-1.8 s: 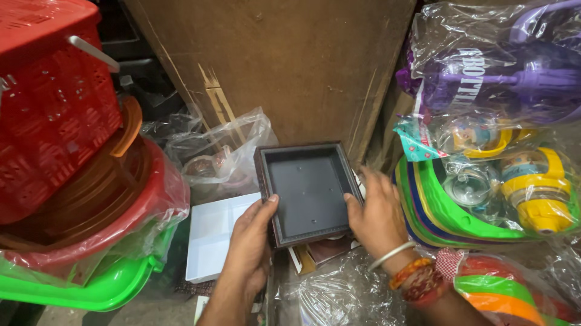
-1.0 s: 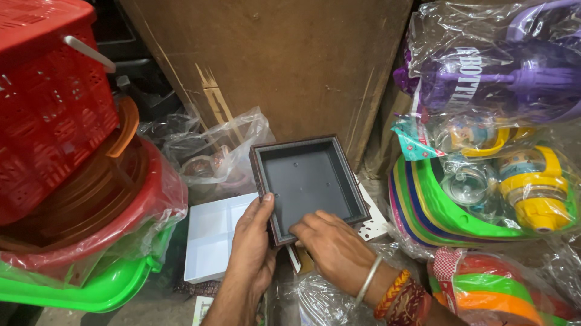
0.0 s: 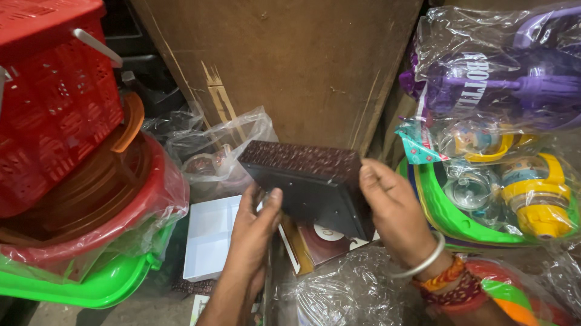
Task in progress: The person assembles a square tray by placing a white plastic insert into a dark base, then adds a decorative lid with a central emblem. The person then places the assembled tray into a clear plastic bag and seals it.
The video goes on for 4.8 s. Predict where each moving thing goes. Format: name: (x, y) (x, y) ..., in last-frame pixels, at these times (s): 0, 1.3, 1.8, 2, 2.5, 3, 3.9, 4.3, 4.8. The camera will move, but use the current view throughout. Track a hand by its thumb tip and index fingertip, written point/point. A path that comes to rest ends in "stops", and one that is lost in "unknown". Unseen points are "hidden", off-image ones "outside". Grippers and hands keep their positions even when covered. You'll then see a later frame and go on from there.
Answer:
dark square tray base with woven-pattern sides: (309, 187) (322, 137) (302, 149) (307, 154) (309, 165) (318, 165) (305, 170) (302, 166) (325, 172)
left hand: (278, 195)/(261, 185) (287, 138)/(295, 146) (258, 146)/(279, 152) (259, 154)/(281, 158) (265, 163)/(288, 168) (271, 159)/(294, 169) (268, 169)/(282, 175) (268, 165)/(284, 167) (290, 168)/(301, 177)
right hand: (365, 170)/(341, 169) (343, 143)/(341, 130) (330, 152)/(331, 135) (332, 159)/(332, 142) (335, 169)/(338, 153) (343, 166)/(345, 151) (290, 244)/(300, 185) (324, 188)/(334, 157) (361, 166)/(349, 168)

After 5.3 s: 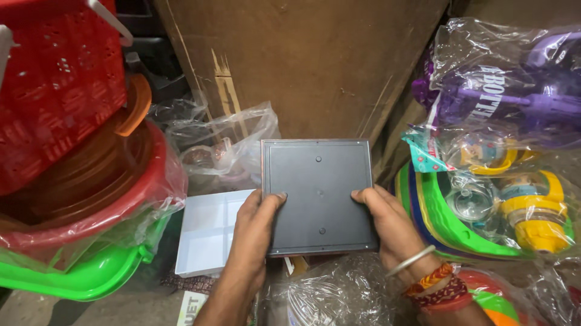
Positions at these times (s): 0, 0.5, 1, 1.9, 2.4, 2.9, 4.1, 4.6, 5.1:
left hand: (278, 196)/(286, 193) (283, 195)/(288, 196) (273, 187)/(283, 190) (282, 186)/(291, 194) (286, 190)/(296, 196) (272, 188)/(293, 190) (289, 194)/(276, 178) (289, 195)/(257, 178) (271, 193)/(257, 177)
right hand: (357, 194)/(347, 193) (358, 193)/(345, 190) (322, 225)/(358, 160) (322, 218)/(349, 168) (336, 207)/(368, 173) (347, 195)/(344, 190) (340, 203)/(355, 178) (360, 180)/(348, 177) (345, 183)/(343, 171)

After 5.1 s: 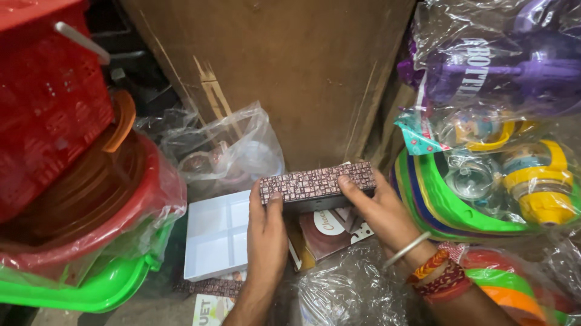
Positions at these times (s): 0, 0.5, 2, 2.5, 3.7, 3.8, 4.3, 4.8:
dark square tray base with woven-pattern sides: (317, 187) (315, 189) (321, 195) (319, 198) (325, 198) (325, 198) (311, 206) (308, 188)
left hand: (274, 194)/(260, 180) (272, 194)/(261, 182) (277, 196)/(278, 187) (276, 191)/(283, 183) (278, 192)/(277, 182) (269, 190)/(280, 181) (250, 184)/(269, 181) (199, 181)/(240, 172)
right hand: (346, 178)/(344, 166) (342, 179)/(343, 166) (369, 169)/(352, 175) (368, 173)/(365, 179) (368, 173)/(368, 184) (367, 172)/(369, 183) (362, 170)/(356, 171) (372, 169)/(364, 164)

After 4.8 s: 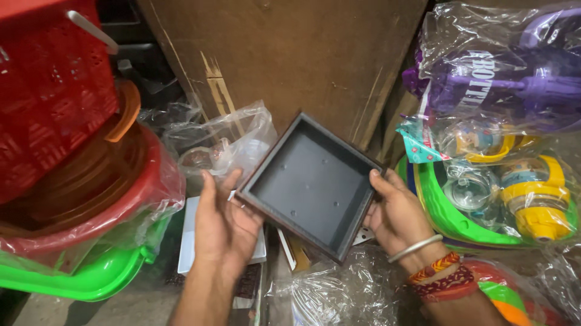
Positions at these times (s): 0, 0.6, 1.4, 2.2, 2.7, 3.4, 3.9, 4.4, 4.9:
dark square tray base with woven-pattern sides: (309, 187) (300, 198) (309, 211) (318, 217) (322, 212) (304, 196) (303, 183) stops
left hand: (202, 173)/(242, 167) (234, 179)/(253, 171) (243, 180)/(266, 177) (252, 184)/(273, 181) (286, 199)/(270, 177) (255, 185)/(256, 175) (250, 179)/(250, 163) (261, 188)/(245, 166) (264, 186)/(266, 169)
right hand: (373, 172)/(364, 167) (352, 183)/(350, 185) (353, 182)/(339, 186) (362, 177)/(343, 185) (367, 173)/(351, 180) (353, 184)/(350, 174) (356, 179)/(349, 172) (360, 174)/(349, 173) (359, 180)/(356, 180)

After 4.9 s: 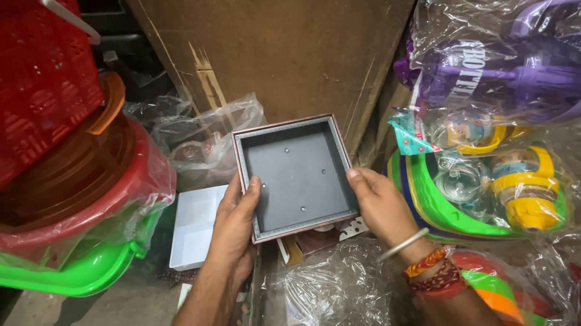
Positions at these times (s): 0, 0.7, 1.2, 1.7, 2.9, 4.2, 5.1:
dark square tray base with woven-pattern sides: (296, 177) (298, 183) (312, 184) (300, 171) (308, 183) (312, 181) (304, 182)
left hand: (256, 180)/(258, 163) (220, 172)/(264, 170) (253, 178)/(285, 188) (233, 179)/(281, 192) (285, 206)/(272, 167) (284, 201)/(247, 169) (281, 205)/(259, 168)
right hand: (352, 173)/(350, 173) (332, 191)/(335, 155) (369, 159)/(362, 157) (325, 190)/(352, 137) (321, 202)/(308, 166) (338, 188)/(366, 150) (333, 185)/(325, 149)

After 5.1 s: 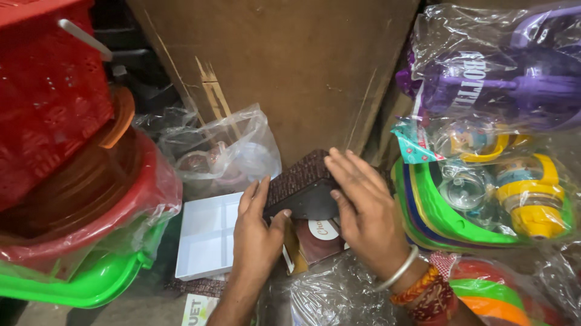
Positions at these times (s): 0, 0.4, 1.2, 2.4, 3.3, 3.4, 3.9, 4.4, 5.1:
dark square tray base with woven-pattern sides: (309, 188) (316, 189) (319, 187) (314, 190) (316, 186) (324, 186) (326, 185) (319, 187) (317, 189)
left hand: (286, 211)/(264, 175) (279, 215)/(265, 180) (281, 213)/(273, 173) (297, 204)/(275, 174) (281, 208)/(273, 175) (292, 211)/(278, 172) (301, 209)/(280, 171) (288, 209)/(260, 171) (296, 205)/(273, 173)
right hand: (338, 192)/(330, 156) (336, 206)/(350, 151) (301, 229)/(291, 195) (328, 203)/(355, 162) (337, 194)/(338, 152) (329, 200)/(321, 161) (327, 201)/(312, 160) (321, 212)/(308, 178) (332, 202)/(359, 153)

